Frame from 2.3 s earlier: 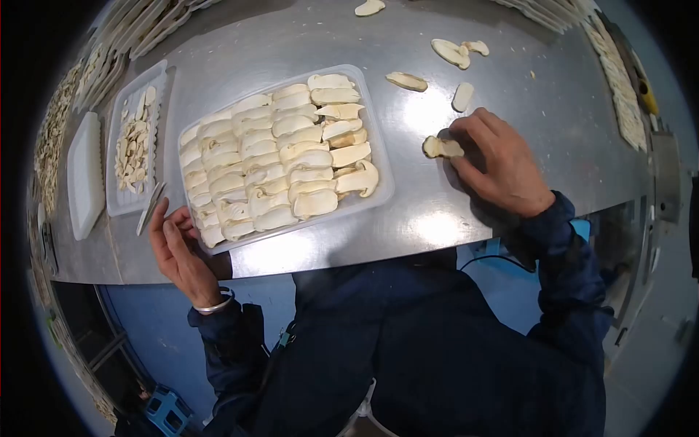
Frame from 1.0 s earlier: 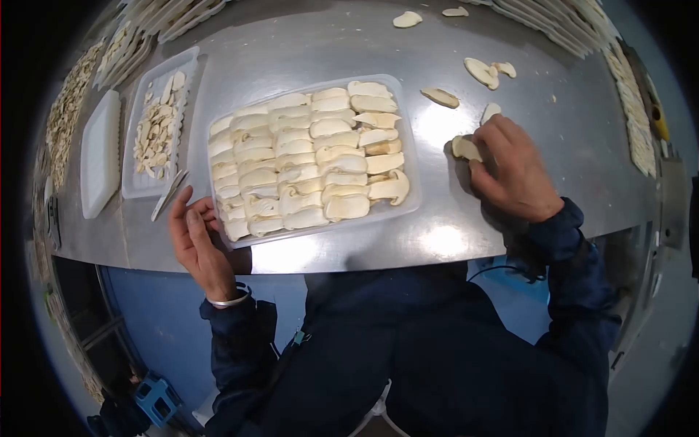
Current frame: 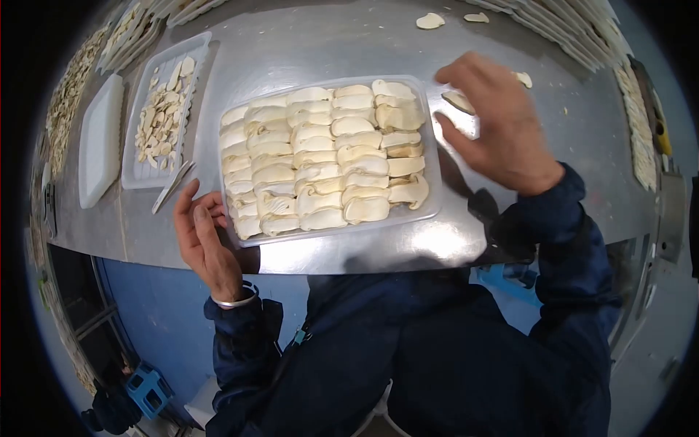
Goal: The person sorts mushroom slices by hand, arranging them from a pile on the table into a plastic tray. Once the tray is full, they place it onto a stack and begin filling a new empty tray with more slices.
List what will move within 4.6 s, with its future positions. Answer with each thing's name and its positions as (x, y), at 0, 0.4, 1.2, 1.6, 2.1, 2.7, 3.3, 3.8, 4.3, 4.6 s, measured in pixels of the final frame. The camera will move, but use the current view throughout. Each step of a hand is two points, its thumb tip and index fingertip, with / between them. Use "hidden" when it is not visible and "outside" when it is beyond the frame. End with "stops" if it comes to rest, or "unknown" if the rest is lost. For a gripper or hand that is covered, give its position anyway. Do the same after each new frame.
long brown-edged mushroom slice: (459, 102) (459, 102) (468, 113) (468, 120) (480, 130) (477, 134) (402, 128) stops
slender mushroom slice: (476, 17) (476, 17) (476, 17) (476, 17) (476, 17) (476, 17) (476, 17) (476, 17) (472, 18) (470, 31)
right hand: (452, 108)/(450, 87) (542, 121)/(542, 115) (479, 126)/(483, 110) (480, 126)/(483, 111) (481, 117)/(480, 106) (495, 144)/(498, 133) (426, 139)/(425, 118) (479, 101)/(480, 78) (493, 34)/(474, 9) (495, 49)/(477, 36)

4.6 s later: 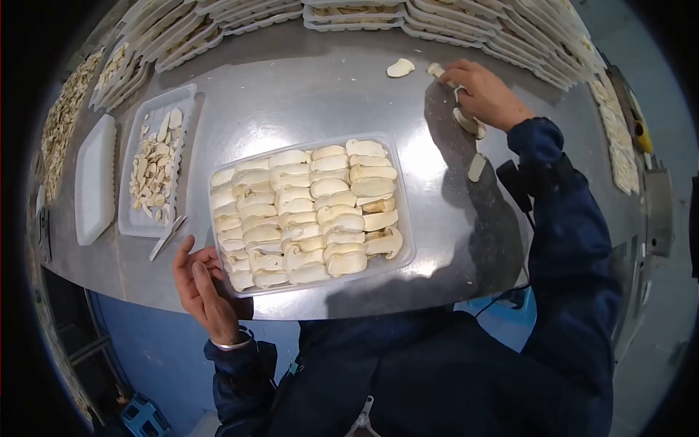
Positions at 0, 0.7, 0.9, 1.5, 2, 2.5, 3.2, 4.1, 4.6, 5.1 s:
slender mushroom slice: (440, 73) (439, 81) (437, 81) (375, 199) (378, 194) stops
large oval mushroom slice: (466, 121) (466, 121) (466, 121) (466, 121) (466, 121) (469, 121) (515, 176) stops
mushroom slice with a wide cap and long stem: (481, 125) (481, 125) (481, 125) (481, 125) (481, 125) (481, 125) (481, 125) (485, 134) (479, 215) (466, 206)
right hand: (464, 90)/(447, 78) (452, 92)/(457, 83) (447, 90)/(454, 80) (406, 207)/(403, 199) (417, 196)/(419, 181) (479, 131)/(487, 123) (508, 146)/(509, 143) (486, 134)/(477, 125) (505, 229)/(501, 215) (479, 219)/(486, 209)

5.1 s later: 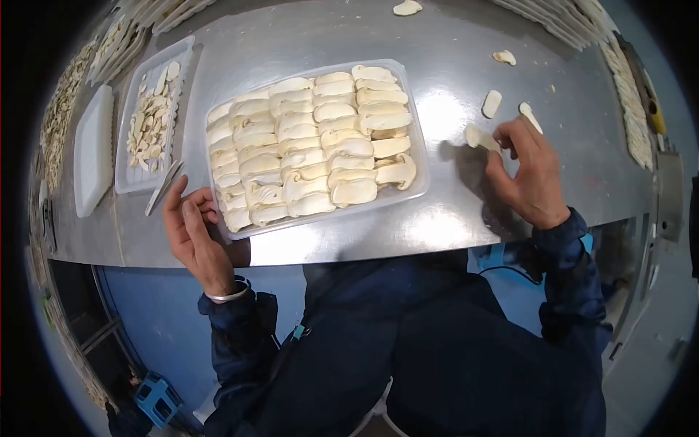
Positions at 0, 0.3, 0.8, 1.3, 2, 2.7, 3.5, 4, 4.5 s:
mushroom slice with a wide cap and long stem: (482, 139) (385, 131) (382, 132) (387, 133) stops
left hand: (187, 202)/(185, 178) (184, 206)/(182, 180) (187, 203)/(184, 178) (186, 203)/(184, 180) (178, 64)/(232, 168) (347, 11)/(368, 95) (351, 10)/(366, 96) (314, 3)/(325, 94) (129, 230)/(156, 233)
right hand: (497, 153)/(504, 141) (419, 142)/(425, 130) (416, 137)/(417, 126) (557, 122)/(555, 114) (485, 78)/(465, 107) (465, 78)/(445, 108) (458, 88)/(443, 111) (525, 90)/(516, 96) (537, 128)/(544, 124)

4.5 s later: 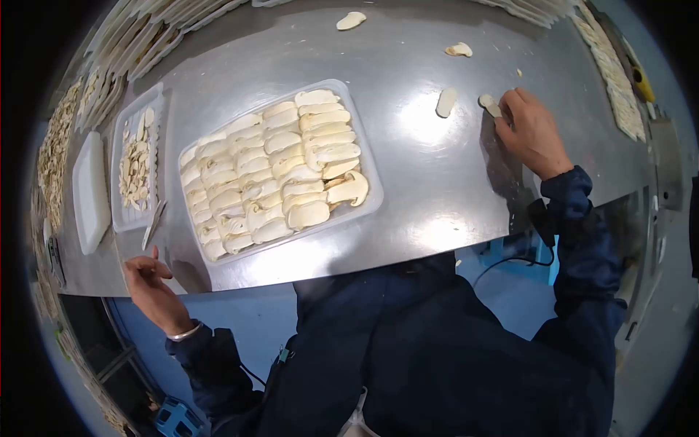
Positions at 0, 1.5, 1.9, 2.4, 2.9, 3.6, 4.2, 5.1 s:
large oval mushroom slice: (490, 106) (337, 165) stops
small stubby mushroom slice: (459, 49) (459, 49) (460, 52) (450, 53) (460, 70) (459, 72) (335, 180) (339, 180)
left hand: (125, 265)/(149, 265) (147, 255)/(168, 262) stops
right hand: (503, 117)/(510, 112) (496, 46)/(484, 29) (471, 57)/(454, 47) (452, 56)/(453, 41) (465, 77)/(469, 59) (469, 86)/(473, 73) (360, 189)/(355, 177) (462, 96)/(450, 84)

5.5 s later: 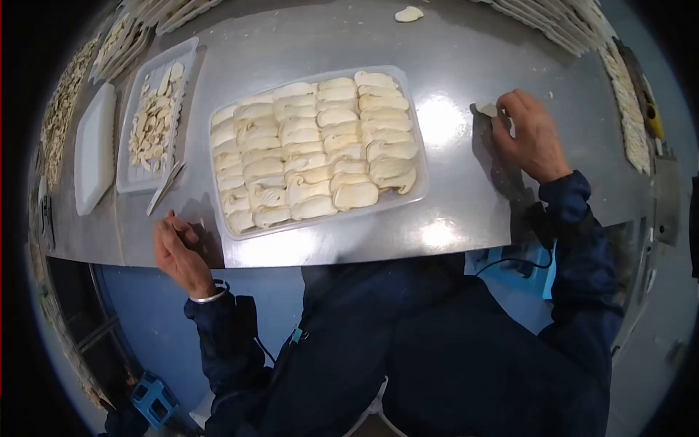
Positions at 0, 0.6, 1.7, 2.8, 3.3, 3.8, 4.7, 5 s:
pale rectangular mushroom slice: (487, 109) (391, 177) stops
broad rounded mushroom slice: (408, 14) (408, 14) (411, 15) (500, 113) (497, 161) (515, 174) stops
left hand: (158, 221)/(182, 232) (158, 223)/(184, 231) (159, 224)/(184, 233) (134, 334)/(187, 307) (375, 221)/(373, 191) (385, 199)/(396, 172) (390, 190)/(396, 165) (391, 192)/(399, 166)
right hand: (500, 118)/(507, 113) (414, 188)/(417, 173) (423, 16)/(403, 1) (517, 127)/(486, 120) (516, 178)/(484, 173) (528, 192)/(517, 182) stops

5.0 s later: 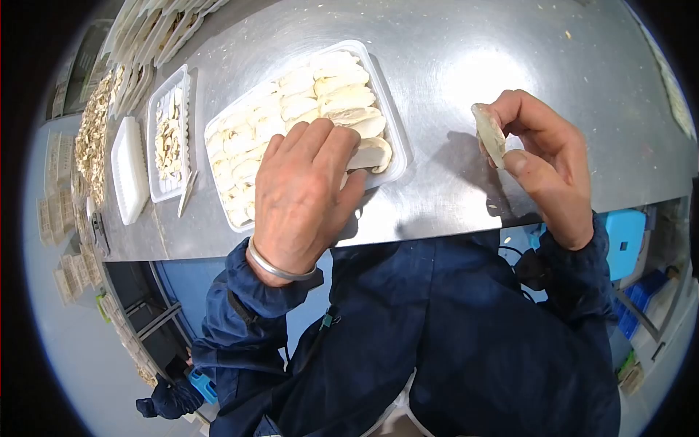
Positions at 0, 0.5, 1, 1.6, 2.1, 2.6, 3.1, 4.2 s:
clear plastic tray of neatly arranged mushroom slices: (304, 126) (304, 126) (304, 126) (304, 126) (304, 126) (304, 126) (304, 126) (461, 85)
pale rectangular mushroom slice: (366, 157) (366, 157) (274, 160) (234, 184) (158, 202) (151, 155) hidden hidden
broad rounded mushroom slice: (489, 134) (485, 135) (403, 163) (360, 169) (379, 174) (379, 174) (379, 174) (487, 173)
left hand: (354, 175)/(350, 148) (347, 175)/(348, 153) (269, 184)/(251, 162) (228, 205)/(208, 194) (159, 216)/(149, 217) (139, 167)/(131, 166) (217, 252)/(221, 223) (328, 54)/(346, 43)
right hand: (510, 161)/(491, 143) (504, 160)/(487, 141) (436, 173)/(424, 148) (385, 170)/(382, 155) (543, 124)/(537, 104) (508, 93)/(497, 69) (368, 10)/(358, 19) (566, 118)/(555, 115)

